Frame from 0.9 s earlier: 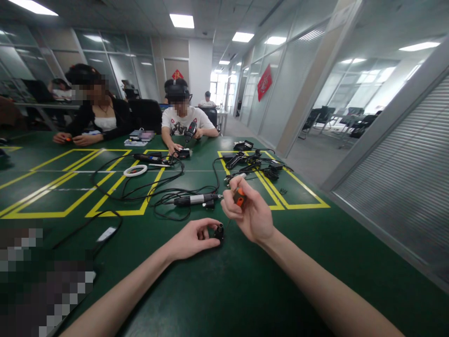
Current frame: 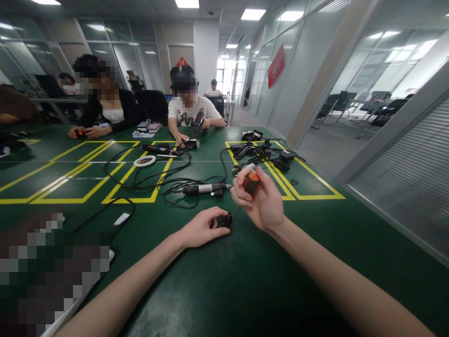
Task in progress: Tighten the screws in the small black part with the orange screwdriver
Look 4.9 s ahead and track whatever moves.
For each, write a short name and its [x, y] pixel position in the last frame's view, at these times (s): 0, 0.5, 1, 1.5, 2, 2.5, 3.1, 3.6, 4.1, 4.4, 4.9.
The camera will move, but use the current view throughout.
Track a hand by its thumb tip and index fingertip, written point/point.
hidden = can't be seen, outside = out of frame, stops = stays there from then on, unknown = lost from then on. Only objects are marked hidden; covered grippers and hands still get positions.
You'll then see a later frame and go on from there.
right hand: [254, 164]/[243, 185] [255, 164]/[248, 185] [253, 165]/[247, 189] [248, 171]/[252, 194] [246, 162]/[241, 184] [250, 165]/[246, 188] [250, 163]/[247, 187] [250, 163]/[247, 190] [249, 165]/[246, 187] [263, 165]/[251, 188] [255, 161]/[250, 192]

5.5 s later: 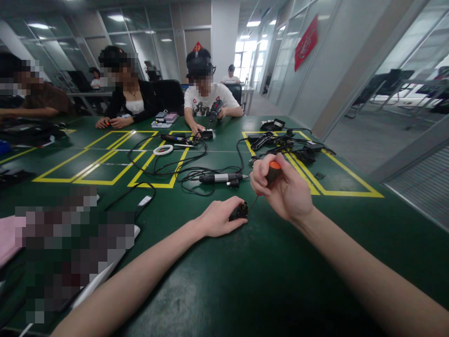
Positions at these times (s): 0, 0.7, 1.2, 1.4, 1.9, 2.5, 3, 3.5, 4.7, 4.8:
left hand: [246, 222]/[245, 208] [245, 223]/[243, 209] [245, 223]/[243, 208] [247, 224]/[244, 209] [247, 225]/[245, 210] [245, 224]/[244, 210] [245, 223]/[241, 213] stops
right hand: [275, 149]/[268, 175] [283, 146]/[271, 176] [278, 146]/[267, 178] [284, 150]/[268, 174] [280, 151]/[269, 179] [287, 149]/[272, 176] [281, 148]/[267, 178] [279, 147]/[272, 177] [287, 145]/[272, 181] [289, 148]/[270, 176]

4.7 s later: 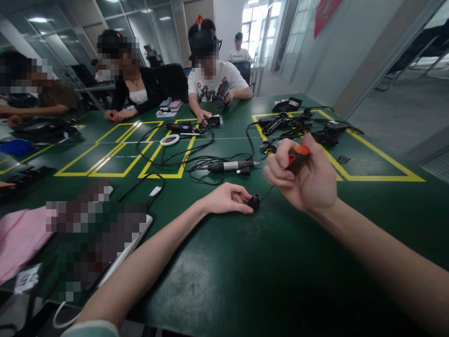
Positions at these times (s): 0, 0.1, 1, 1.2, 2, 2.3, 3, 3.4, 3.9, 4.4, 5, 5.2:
orange and black screwdriver: [296, 161] [291, 162] [285, 163] [289, 162] [287, 158] [288, 156] [288, 164] [293, 161] [295, 163] [293, 160] [295, 161] [289, 162]
left hand: [254, 215]/[251, 203] [252, 216]/[253, 203] [256, 215]/[249, 200] [256, 211]/[252, 200] [258, 212]/[253, 198] [258, 212]/[255, 197] [258, 212]/[253, 199] [260, 214]/[254, 197] [259, 210]/[256, 195] [256, 212]/[259, 188] [252, 216]/[258, 187] [249, 213]/[258, 192]
right hand: [312, 121]/[290, 167] [314, 124]/[287, 161] [293, 135]/[282, 162] [303, 125]/[284, 168] [297, 135]/[285, 154] [303, 123]/[281, 161] [314, 128]/[282, 160] [318, 122]/[286, 160] [321, 124]/[290, 166] [309, 126]/[284, 160] [318, 128]/[290, 161] [296, 137]/[285, 162]

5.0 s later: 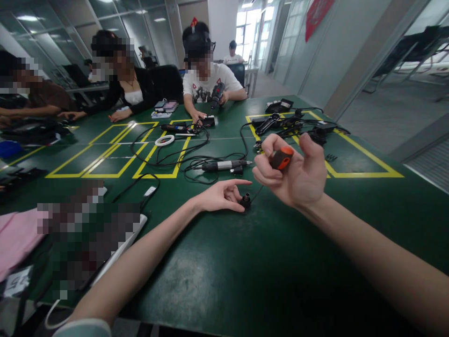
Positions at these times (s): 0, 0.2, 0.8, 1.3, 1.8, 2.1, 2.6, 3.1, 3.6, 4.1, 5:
left hand: [246, 214]/[252, 186] [242, 211]/[251, 190] [250, 214]/[252, 194] [250, 212]/[250, 199] [251, 212]/[250, 198] [251, 212]/[252, 199] [252, 213]/[249, 200] [259, 223]/[235, 212] [250, 220]/[243, 206] [239, 212]/[242, 202] [245, 222]/[242, 205]
right hand: [299, 128]/[277, 159] [280, 137]/[272, 160] [283, 126]/[277, 169] [285, 128]/[273, 171] [285, 127]/[279, 170] [280, 133]/[274, 160] [280, 129]/[280, 169] [282, 126]/[285, 169] [278, 129]/[283, 171] [278, 130]/[273, 169] [283, 136]/[276, 158]

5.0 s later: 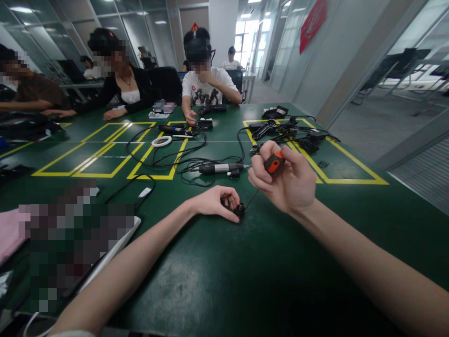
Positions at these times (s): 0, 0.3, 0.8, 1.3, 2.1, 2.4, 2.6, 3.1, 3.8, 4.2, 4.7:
left hand: [241, 225]/[237, 208] [241, 224]/[238, 208] [241, 224]/[238, 208] [241, 224]/[238, 207] [242, 223]/[239, 207] [242, 223]/[239, 207] [242, 222]/[239, 207] [240, 217]/[241, 204] [244, 221]/[242, 204] [248, 219]/[244, 202] [246, 216]/[242, 202]
right hand: [280, 142]/[273, 163] [286, 136]/[272, 163] [277, 137]/[267, 165] [279, 140]/[265, 161] [277, 138]/[261, 169] [278, 144]/[262, 165] [285, 136]/[260, 168] [285, 137]/[261, 166] [278, 141]/[266, 164] [281, 142]/[268, 160] [285, 139]/[270, 160]

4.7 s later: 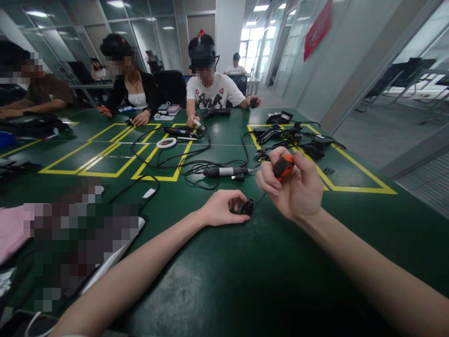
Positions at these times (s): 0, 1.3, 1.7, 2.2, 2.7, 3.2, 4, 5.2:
right hand: [296, 145]/[278, 166] [296, 138]/[278, 171] [290, 148]/[276, 166] [293, 146]/[274, 165] [294, 146]/[278, 168] [297, 140]/[279, 173] [304, 138]/[278, 167] [293, 137]/[275, 170]

